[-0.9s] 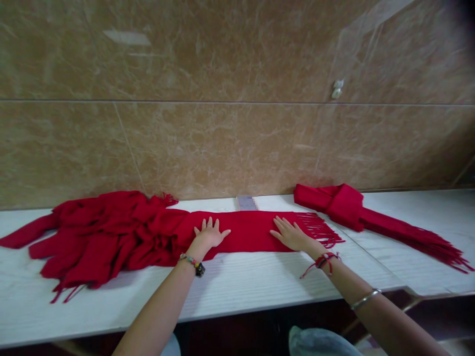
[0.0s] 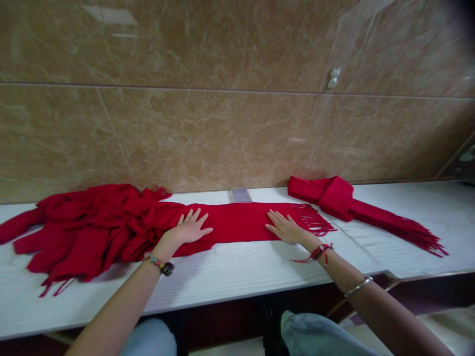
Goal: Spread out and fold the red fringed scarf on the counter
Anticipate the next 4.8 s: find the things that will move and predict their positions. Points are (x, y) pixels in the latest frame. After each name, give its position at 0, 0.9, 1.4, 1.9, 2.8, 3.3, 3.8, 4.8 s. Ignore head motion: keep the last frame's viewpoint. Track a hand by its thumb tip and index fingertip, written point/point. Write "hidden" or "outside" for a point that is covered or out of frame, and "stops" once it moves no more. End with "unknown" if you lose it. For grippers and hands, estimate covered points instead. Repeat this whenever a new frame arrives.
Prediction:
long red fringed scarf: (220, 223) (208, 222) (221, 224) stops
left hand: (211, 230)/(205, 215) (88, 212)/(111, 201) (182, 231)/(196, 228) (166, 238)/(178, 237) (206, 238)/(210, 238) (206, 237)/(208, 238) (205, 245)/(208, 248) (204, 241)/(203, 226)
right hand: (273, 229)/(266, 226) (280, 228)/(271, 226) (278, 228)/(271, 225) (276, 227)/(271, 221) (240, 241)/(242, 242) (243, 238)/(244, 242) (244, 243)/(242, 246) (223, 254)/(216, 237)

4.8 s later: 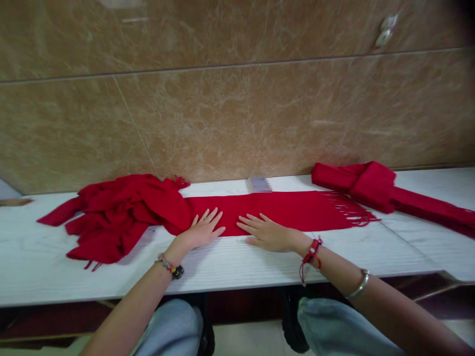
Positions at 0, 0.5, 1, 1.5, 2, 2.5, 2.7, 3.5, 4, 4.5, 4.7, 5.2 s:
long red fringed scarf: (241, 212) (238, 212) (242, 210) (239, 211) (239, 212) (239, 213) (239, 213) (239, 213) (239, 212) (239, 212) (239, 212) (232, 215)
left hand: (224, 229)/(222, 214) (221, 230)/(215, 215) (213, 222)/(210, 212) (175, 232)/(188, 223) (179, 227)/(183, 227) (170, 226)/(180, 225) (166, 234)/(177, 234) (196, 231)/(204, 220) (196, 228)/(206, 217) (200, 210)/(197, 202) stops
right hand: (244, 242)/(236, 225) (232, 245)/(225, 228) (218, 230)/(218, 215) (222, 231)/(220, 216) (212, 242)/(209, 225) (211, 242)/(209, 225) unknown

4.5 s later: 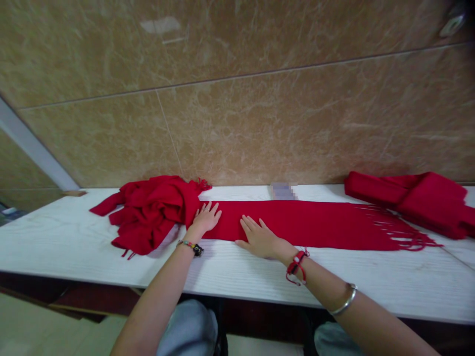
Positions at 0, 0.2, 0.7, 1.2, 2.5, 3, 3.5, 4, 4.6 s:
long red fringed scarf: (261, 218) (261, 218) (253, 220) (253, 217) (258, 219) (264, 219) (264, 215) (293, 199) (272, 211)
left hand: (222, 213)/(219, 204) (220, 212)/(217, 204) (219, 210)/(217, 202) (218, 209)/(216, 201) (251, 206)/(253, 199) (276, 201)/(272, 202) (276, 193)/(276, 191) (320, 162)/(320, 159) (337, 193)/(342, 192)
right hand: (235, 240)/(241, 221) (234, 225)/(238, 211) (249, 219)/(249, 208) (343, 229)/(334, 223) (282, 242)/(280, 241) (284, 244)/(280, 244) (290, 234)/(285, 232) (367, 208)/(351, 206) (394, 235)/(376, 234)

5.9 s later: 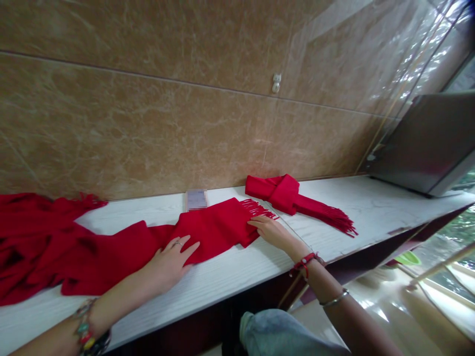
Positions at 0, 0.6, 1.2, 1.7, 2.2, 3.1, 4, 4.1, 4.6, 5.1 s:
long red fringed scarf: (174, 235) (172, 219) (168, 234) (165, 238) (171, 233) stops
left hand: (186, 259)/(198, 242) (174, 219)/(183, 214) (172, 257)/(183, 250) (223, 229)/(222, 218) (234, 228)/(227, 213) (224, 213)/(226, 206) (228, 233)/(227, 218) (230, 247)/(229, 228) (212, 234)/(221, 229) (223, 240)/(224, 239)
right hand: (260, 226)/(248, 223) (247, 225)/(241, 224) (254, 234)/(244, 233) (237, 215)/(234, 209) unknown

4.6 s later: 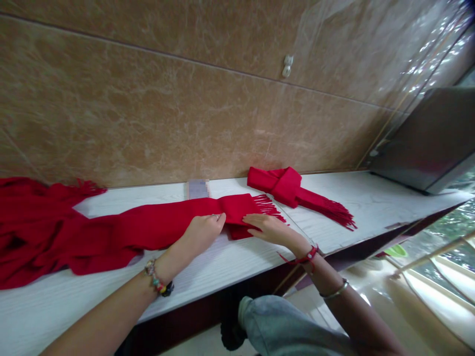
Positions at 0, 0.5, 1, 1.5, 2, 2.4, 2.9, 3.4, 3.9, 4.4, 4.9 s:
long red fringed scarf: (172, 223) (171, 224) (171, 226) (172, 226) (166, 228) (163, 227) (154, 231) (162, 230) (162, 227) (164, 226) (164, 223)
left hand: (215, 225)/(224, 220) (226, 230)/(226, 230) (231, 218)/(227, 207) (212, 217)/(210, 202) (127, 256)/(153, 234) (94, 248)/(123, 217) (16, 257)/(62, 226) (130, 257)/(152, 249) (153, 248)/(163, 244) (149, 245)/(161, 245) (175, 245)/(185, 243)
right hand: (250, 230)/(241, 222) (248, 215)/(241, 210) (238, 208)/(235, 200) (241, 206)/(238, 198) (196, 242)/(188, 232) (195, 245)/(183, 243) (194, 244)/(185, 239) (193, 247)/(189, 247) (196, 241)/(195, 242) (198, 240)/(199, 241) (217, 234)/(217, 237)

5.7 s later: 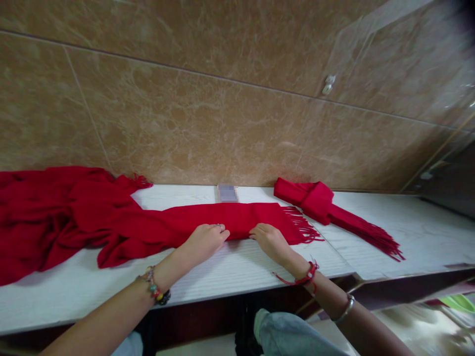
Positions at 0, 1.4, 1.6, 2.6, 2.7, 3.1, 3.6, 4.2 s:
left hand: (220, 240)/(223, 238) (198, 231)/(196, 233) (228, 241)/(237, 236) (228, 235)/(228, 218) (226, 238)/(224, 216) (213, 222)/(205, 208) (159, 230)/(165, 212) (83, 215)/(97, 204)
right hand: (250, 235)/(251, 237) (261, 246)/(251, 243) (259, 245)/(251, 244) (246, 219)/(242, 210) (244, 221)/(241, 212) (251, 220)/(249, 210) (245, 221)/(242, 208) (208, 242)/(195, 240)

